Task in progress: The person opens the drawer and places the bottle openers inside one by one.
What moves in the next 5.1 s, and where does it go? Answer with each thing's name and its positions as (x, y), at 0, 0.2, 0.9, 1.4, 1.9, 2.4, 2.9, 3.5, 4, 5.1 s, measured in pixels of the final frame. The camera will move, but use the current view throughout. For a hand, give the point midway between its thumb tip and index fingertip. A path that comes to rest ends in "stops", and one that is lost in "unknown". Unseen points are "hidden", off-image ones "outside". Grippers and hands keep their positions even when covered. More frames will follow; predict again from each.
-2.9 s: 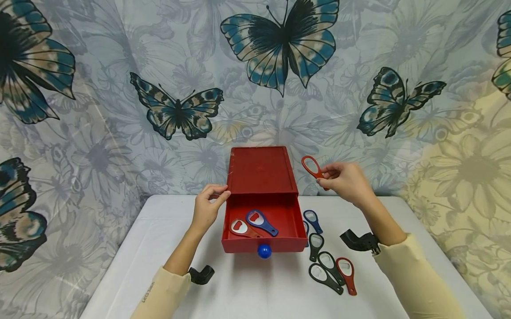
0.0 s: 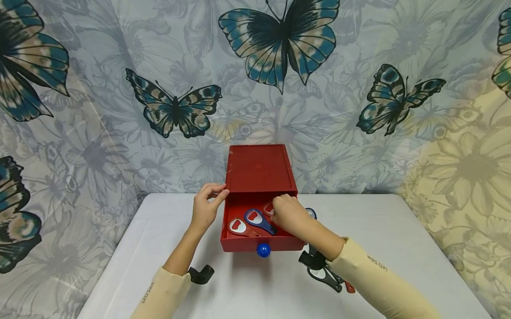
red top drawer with blue knob: (263, 231) (263, 231) (263, 231) (263, 231) (263, 231) (263, 231) (263, 229) (262, 223) (261, 211) (261, 200)
right hand: (281, 216) (279, 215) (275, 212) (283, 223) (273, 271) (270, 264) (267, 257) (267, 249) (267, 225) (266, 218)

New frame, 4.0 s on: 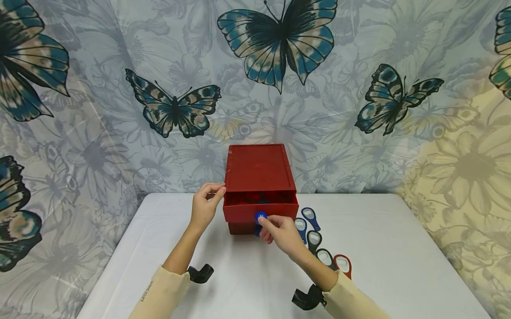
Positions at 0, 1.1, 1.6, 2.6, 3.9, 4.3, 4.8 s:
red top drawer with blue knob: (260, 210) (260, 200) stops
red middle drawer with blue knob: hidden (256, 216) (258, 216) (260, 233) (261, 242) stops
right hand: (266, 224) (265, 217) (266, 225) (267, 258) (266, 274) (269, 285) (309, 273)

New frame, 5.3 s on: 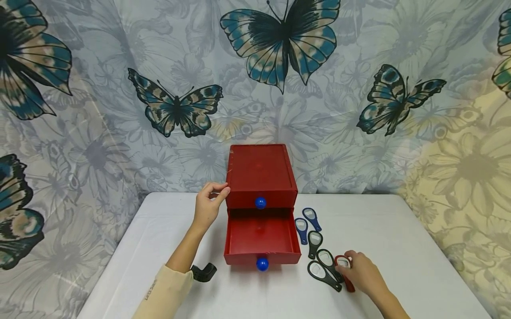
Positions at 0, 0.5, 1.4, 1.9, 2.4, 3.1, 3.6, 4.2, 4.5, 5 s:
red bottle opener: (345, 269) (346, 271) (346, 267) (346, 265) (344, 264) (337, 241) (328, 225) (304, 223) (289, 223) (269, 226)
right hand: (349, 264) (354, 271) (359, 273) (356, 274) (355, 270) (347, 245) (337, 229) (314, 226) (300, 228) (280, 232)

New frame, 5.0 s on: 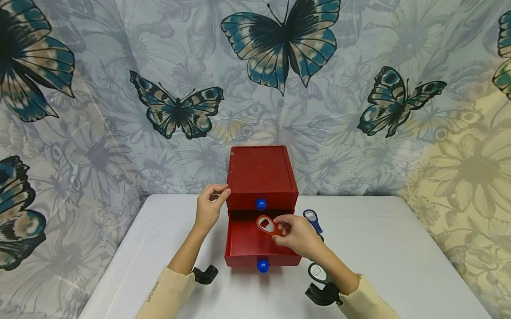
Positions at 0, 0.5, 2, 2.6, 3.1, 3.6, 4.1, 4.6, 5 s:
red bottle opener: (270, 228) (258, 233) (242, 238) stops
right hand: (281, 233) (267, 237) (243, 239) (274, 231) (312, 231) (332, 254) (340, 268) stops

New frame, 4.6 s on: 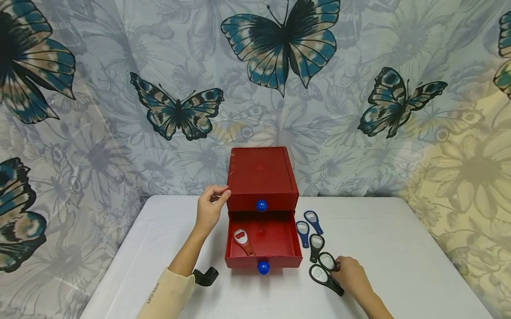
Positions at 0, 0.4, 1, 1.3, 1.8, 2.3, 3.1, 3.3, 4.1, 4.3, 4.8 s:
dark green bottle opener: (331, 267) (330, 266) (331, 266) (331, 265) (331, 261) (330, 254) (323, 239) (321, 236) (293, 225) (283, 223) (271, 231)
right hand: (341, 272) (342, 272) (344, 273) (344, 272) (342, 268) (341, 260) (334, 245) (332, 241) (304, 230) (296, 230) (283, 236)

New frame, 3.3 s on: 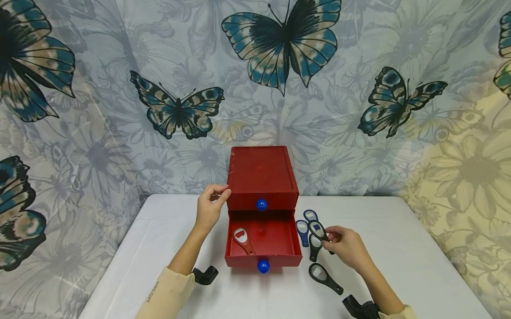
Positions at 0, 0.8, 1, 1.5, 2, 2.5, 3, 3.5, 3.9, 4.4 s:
dark green bottle opener: (321, 235) (293, 224) (283, 223) (271, 230) (263, 231) (261, 237) stops
right hand: (332, 240) (304, 229) (296, 229) (283, 235) (273, 236) (269, 244) (270, 232) (306, 203) (319, 198) (320, 212)

